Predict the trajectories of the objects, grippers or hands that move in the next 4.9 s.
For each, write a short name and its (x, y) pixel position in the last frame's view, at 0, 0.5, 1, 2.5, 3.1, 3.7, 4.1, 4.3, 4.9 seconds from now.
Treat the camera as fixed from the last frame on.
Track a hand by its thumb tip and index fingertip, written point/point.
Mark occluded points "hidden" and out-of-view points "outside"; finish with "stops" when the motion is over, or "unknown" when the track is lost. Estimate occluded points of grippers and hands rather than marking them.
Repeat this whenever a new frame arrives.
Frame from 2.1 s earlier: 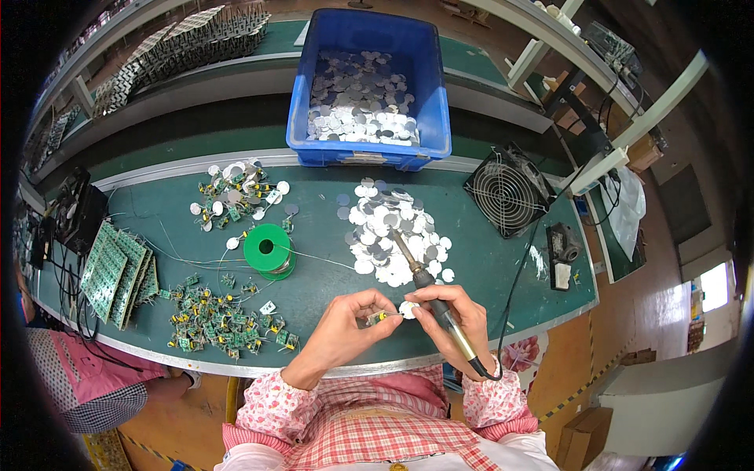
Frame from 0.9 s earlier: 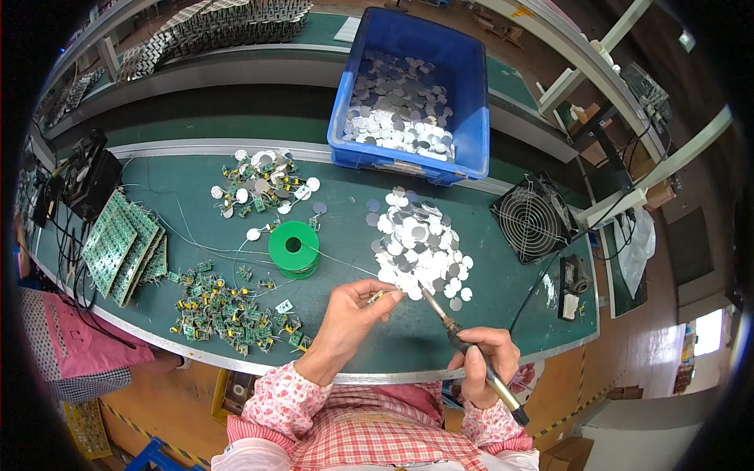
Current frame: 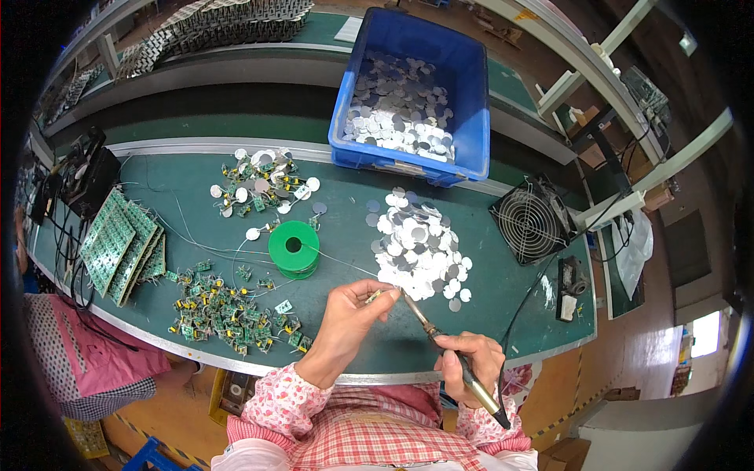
soldering iron: (454, 356) (482, 346) (446, 302) (425, 335) (465, 363) (452, 296) (431, 287) (435, 303) (455, 314)
small green circuit board: (373, 296) (353, 290) hidden hidden hidden hidden hidden hidden hidden
white round disc: (402, 280) (380, 270) hidden hidden hidden hidden hidden hidden hidden
small green circuit board: hidden hidden hidden (382, 321) (414, 337) (385, 332) (374, 322) (370, 320) (388, 335)
white round disc: hidden hidden hidden hidden hidden hidden hidden (412, 298) (418, 317)
left hand: (398, 292)/(398, 291) (379, 282)/(371, 265) (295, 344)/(288, 313) (389, 326)/(386, 314) (425, 343)/(420, 316) (396, 330)/(396, 324) (384, 313)/(383, 310) (379, 312)/(378, 312) (398, 325)/(394, 319)
right hand: (449, 350)/(448, 336) (481, 336)/(478, 324) (426, 292)/(433, 284) (402, 321)/(417, 312) (433, 333)/(448, 327) (435, 296)/(445, 285) (417, 295)/(420, 285) (416, 310)/(423, 300) (423, 316)/(438, 305)

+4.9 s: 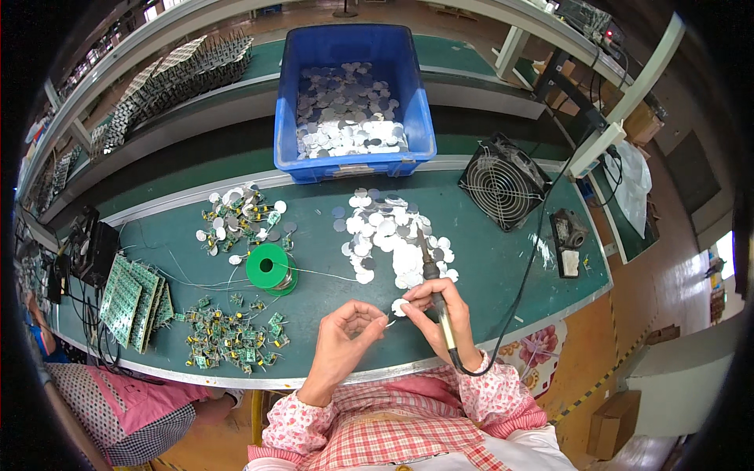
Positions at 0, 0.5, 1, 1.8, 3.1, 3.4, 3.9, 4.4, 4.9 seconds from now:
soldering iron: (437, 297) (450, 304) (449, 304) (441, 334) (430, 305) (429, 305) (428, 308) (439, 299) (443, 336)
small green circuit board: (376, 330) (384, 325) (387, 319) (356, 297) (381, 319) (374, 321) (374, 321) (363, 310) (350, 292)
white round disc: (401, 307) (407, 311) (409, 308) (380, 281) (400, 307) (405, 312) (403, 316) (391, 301) (372, 275)
left hand: (383, 319)/(379, 314) (395, 316)/(394, 311) (396, 310)/(397, 305) (368, 286)/(371, 283) (391, 317)/(393, 317) (394, 320)/(393, 321) (393, 327)/(390, 322) (385, 314)/(384, 310) (370, 288)/(371, 285)
right hand: (405, 306)/(417, 291) (412, 311)/(430, 302) (416, 306)/(428, 295) (429, 325)/(428, 314) (407, 305)/(411, 287) (411, 311)/(411, 293) (409, 314)/(406, 300) (415, 307)/(421, 291) (433, 331)/(435, 317)

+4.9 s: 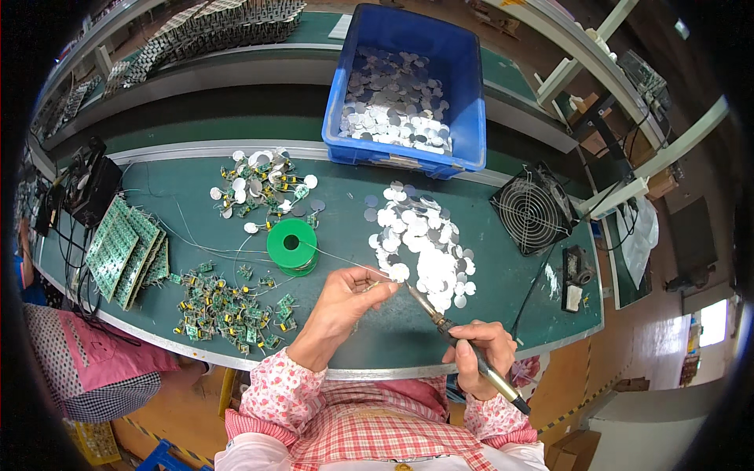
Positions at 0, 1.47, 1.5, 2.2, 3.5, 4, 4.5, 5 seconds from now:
soldering iron: (465, 347) (470, 309) (473, 309) (492, 312) (484, 312) stops
small green circuit board: (371, 286) (415, 336) (418, 335) (434, 325) (428, 323) stops
white round disc: (398, 273) (440, 316) (442, 315) (455, 310) (447, 309) stops
left hand: (395, 287)/(393, 283) (419, 311)/(439, 332) (420, 311)/(440, 332) (421, 317)/(432, 322) (418, 315)/(424, 319) stops
right hand: (457, 341)/(459, 328) (443, 321)/(456, 297) (446, 319)/(460, 295) (459, 311)/(480, 293) (454, 307)/(472, 292) (453, 308)/(470, 294) stops

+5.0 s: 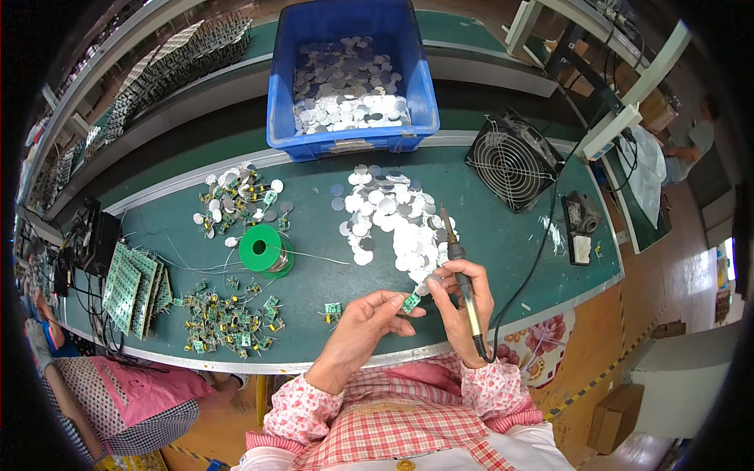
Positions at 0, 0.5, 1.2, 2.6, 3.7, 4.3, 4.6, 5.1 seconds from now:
soldering iron: (464, 284) (467, 283) (466, 279) (407, 307) (446, 317) (460, 292) (438, 269) (466, 280)
small green circuit board: (332, 310) (332, 310) (332, 310) (352, 314) (338, 298) stops
small green circuit board: hidden hidden hidden (374, 315) (401, 317) (387, 325) (385, 313) (395, 302)
white round disc: hidden hidden hidden hidden hidden (420, 289) (416, 265) (428, 292)
left hand: (396, 295)/(409, 297) (400, 304)/(411, 303) (400, 303)/(408, 298) (365, 317)/(363, 297) (400, 322)/(402, 309) (392, 325)/(391, 319) (391, 310)/(393, 306) (400, 296)/(398, 291)
right hand: (432, 281)/(445, 265) (433, 283)/(448, 264) (440, 276)/(450, 259) (385, 308)/(390, 295) (414, 318)/(425, 307) (431, 291)/(438, 284) (427, 270)/(425, 263) (433, 278)/(446, 270)

